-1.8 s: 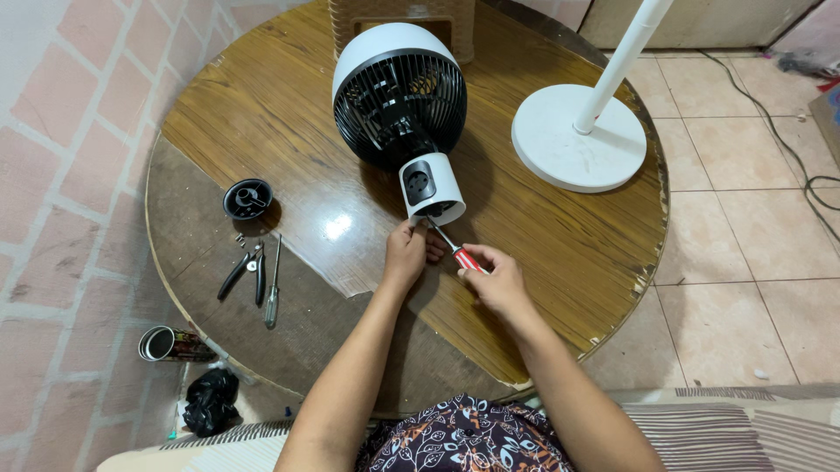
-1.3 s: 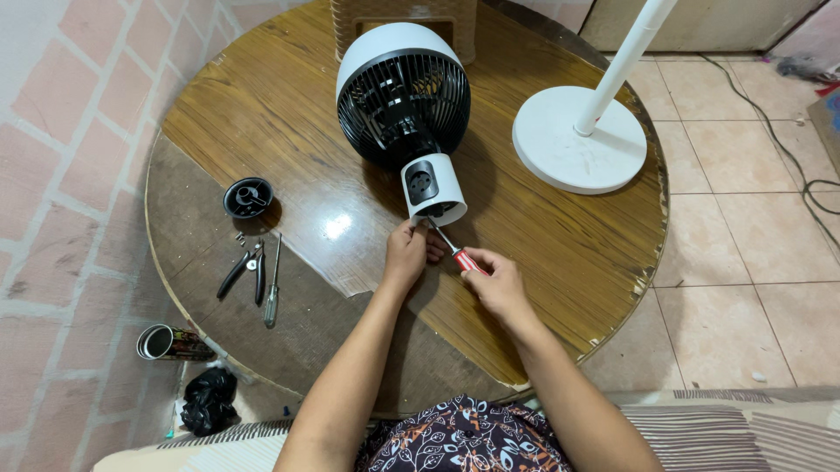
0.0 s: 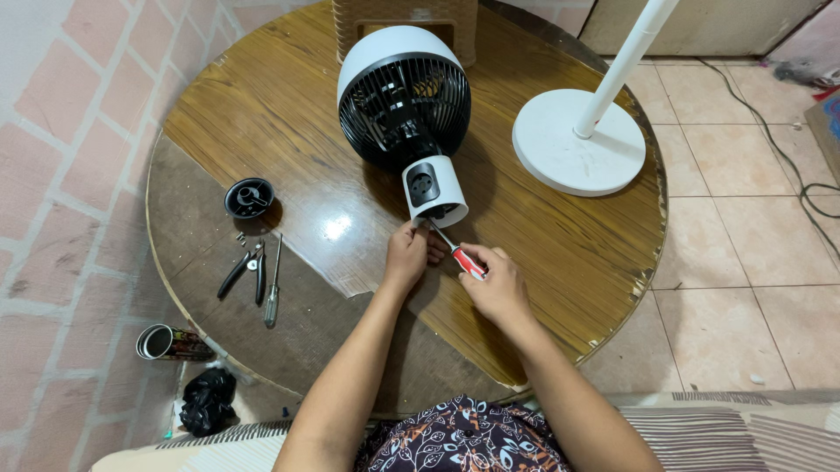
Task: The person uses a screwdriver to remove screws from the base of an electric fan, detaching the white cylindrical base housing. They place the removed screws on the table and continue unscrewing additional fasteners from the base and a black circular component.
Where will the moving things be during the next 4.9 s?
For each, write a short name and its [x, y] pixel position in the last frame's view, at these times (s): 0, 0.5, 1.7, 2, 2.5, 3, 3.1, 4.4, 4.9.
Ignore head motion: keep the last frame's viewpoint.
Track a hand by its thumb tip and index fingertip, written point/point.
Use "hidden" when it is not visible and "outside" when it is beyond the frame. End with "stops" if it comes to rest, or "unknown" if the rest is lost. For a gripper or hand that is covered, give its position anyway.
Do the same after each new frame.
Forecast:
black and white fan head: [407, 118] [407, 118] [412, 118] [410, 117] [404, 124] [398, 134] [406, 126] stops
red-handled screwdriver: [462, 257] [468, 260] [488, 278] [521, 244] [515, 231] [515, 228] [518, 228] [524, 225] [524, 225]
small metal screw: hidden hidden hidden hidden hidden hidden hidden [324, 268] [275, 258]
left hand: [423, 221]/[434, 230] [425, 220]/[435, 232] [430, 220]/[435, 229] [429, 220]/[436, 231] [428, 229]/[431, 233] [413, 251]/[412, 249] [395, 252]/[396, 251] [322, 269]/[313, 247] [272, 259]/[265, 237]
right hand: [466, 276]/[466, 249] [474, 275]/[472, 255] [501, 290]/[491, 272] [527, 258]/[529, 243] [515, 244]/[526, 229] [514, 243]/[526, 230] [514, 243]/[527, 229] [324, 273]/[320, 264] [286, 262]/[283, 255]

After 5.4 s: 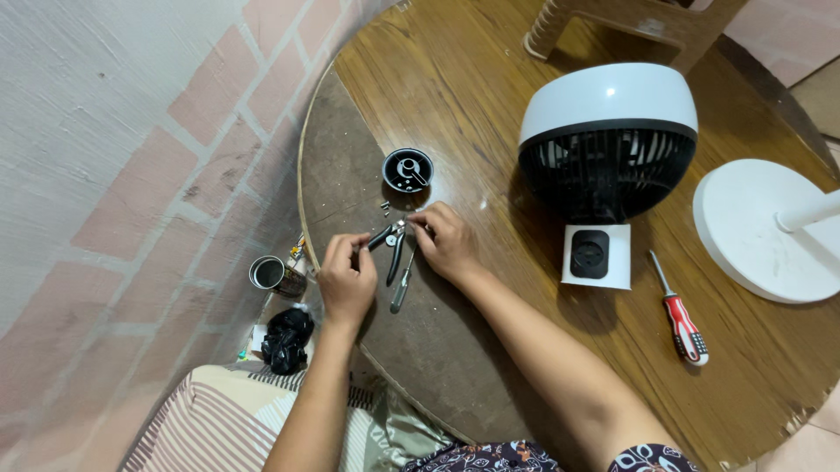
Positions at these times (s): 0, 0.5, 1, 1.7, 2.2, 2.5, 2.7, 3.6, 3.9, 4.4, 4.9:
black and white fan head: [605, 163] [605, 163] [605, 163] [605, 163] [594, 169] [590, 166] [599, 159] [626, 157] stops
red-handled screwdriver: [676, 308] [676, 308] [676, 308] [676, 308] [663, 314] [665, 318] [652, 325] [623, 328] [615, 328] stops
small metal screw: [406, 218] [382, 202] hidden hidden hidden hidden hidden hidden hidden hidden hidden
left hand: [363, 245]/[365, 237] [366, 244]/[368, 236] [395, 259]/[398, 251] [589, 327]/[575, 279] [610, 317]/[583, 301] [597, 303]/[581, 299] [602, 294]/[589, 293] [624, 278]/[629, 282] [628, 285]/[629, 283] stops
right hand: [414, 227]/[412, 220] [387, 209]/[387, 201] [466, 252]/[466, 247] [711, 363]/[718, 357] [703, 353]/[722, 338] [708, 359]/[726, 346] [696, 366]/[708, 357] [662, 368]/[672, 345] [659, 365]/[647, 355] [655, 365]/[638, 348] [657, 363]/[641, 344]

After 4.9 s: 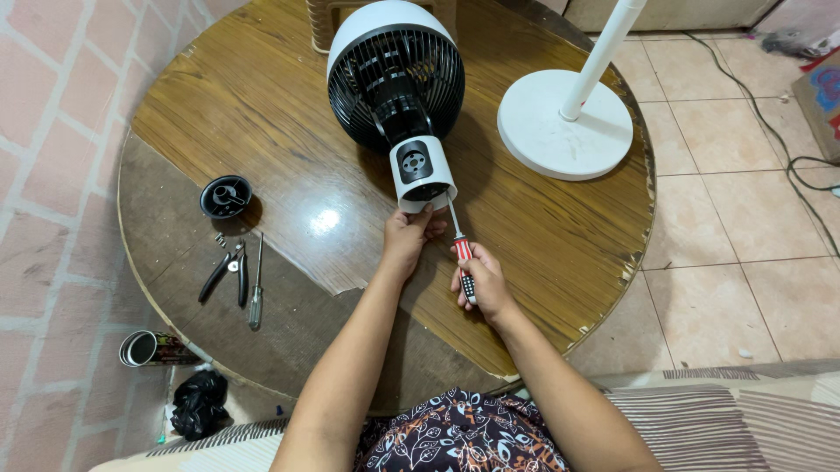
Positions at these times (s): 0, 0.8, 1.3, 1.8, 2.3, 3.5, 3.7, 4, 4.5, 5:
black and white fan head: [399, 100] [401, 100] [403, 100] [397, 102] [398, 100] [379, 106] stops
right hand: [465, 258]/[453, 249] [472, 253]/[443, 248] [471, 253]/[444, 245] [460, 246]/[463, 233] [470, 248]/[461, 232] [472, 253]/[478, 224] [479, 237]/[465, 245] [474, 248]/[469, 228] [480, 242]/[465, 235] [486, 240]/[467, 240]

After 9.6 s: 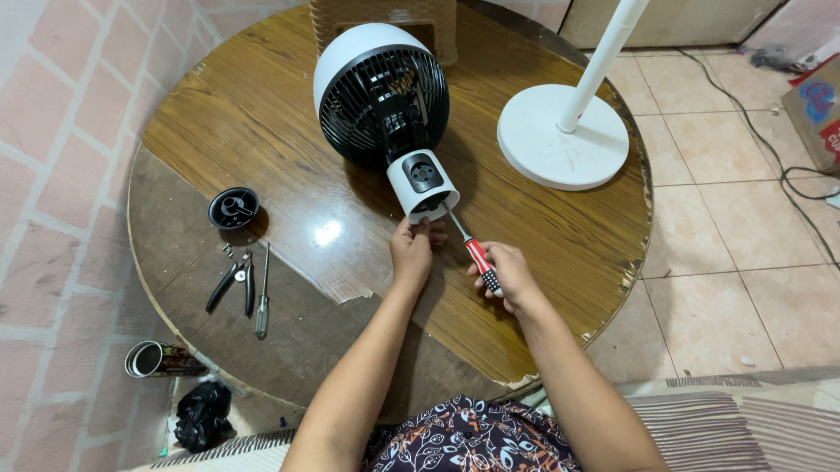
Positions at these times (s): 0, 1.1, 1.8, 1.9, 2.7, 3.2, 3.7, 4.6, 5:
red-handled screwdriver: [474, 248] [475, 245] [475, 246] [475, 245] [478, 245] [480, 245] [483, 256] [513, 236] [503, 218]
left hand: [425, 218]/[433, 215] [424, 219]/[434, 216] [424, 218]/[433, 215] [425, 218]/[434, 214] [424, 218]/[433, 214] [424, 218]/[433, 213] [423, 217]/[432, 216] [417, 222]/[422, 219] [408, 235]/[398, 216]
right hand: [489, 250]/[472, 244] [488, 250]/[479, 243] [489, 248]/[475, 243] [490, 252]/[475, 242] [483, 263]/[484, 240] [480, 251]/[478, 238] [488, 276]/[487, 250] [513, 250]/[518, 231] [500, 227]/[508, 214]

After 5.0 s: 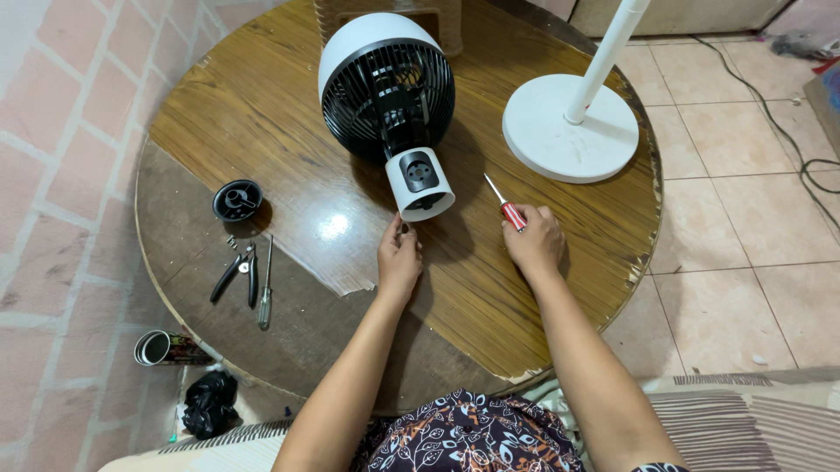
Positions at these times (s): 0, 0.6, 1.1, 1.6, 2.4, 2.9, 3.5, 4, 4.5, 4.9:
black circular plate with small motor: [427, 203] [422, 206] [422, 206] [422, 206] [422, 206] [422, 206] [436, 211] [435, 226] [423, 256] [413, 255]
small metal screw: hidden hidden [311, 270] [222, 258] [195, 235] hidden hidden hidden hidden hidden
left hand: [412, 231]/[402, 211] [390, 254]/[385, 238] [307, 269]/[296, 256] [211, 267]/[210, 256] [207, 272]/[210, 267] [346, 251]/[344, 244] [407, 223]/[399, 213] [399, 227]/[395, 224] [410, 260]/[407, 241] [412, 268]/[394, 236]
right hand: [506, 222]/[515, 209] [456, 238]/[458, 222] [312, 275]/[305, 264] [231, 262]/[231, 256] [260, 243]/[258, 237] [424, 240]/[428, 235] [424, 209]/[438, 210] [441, 229]/[445, 236] [433, 264]/[434, 252] [439, 264]/[434, 245]

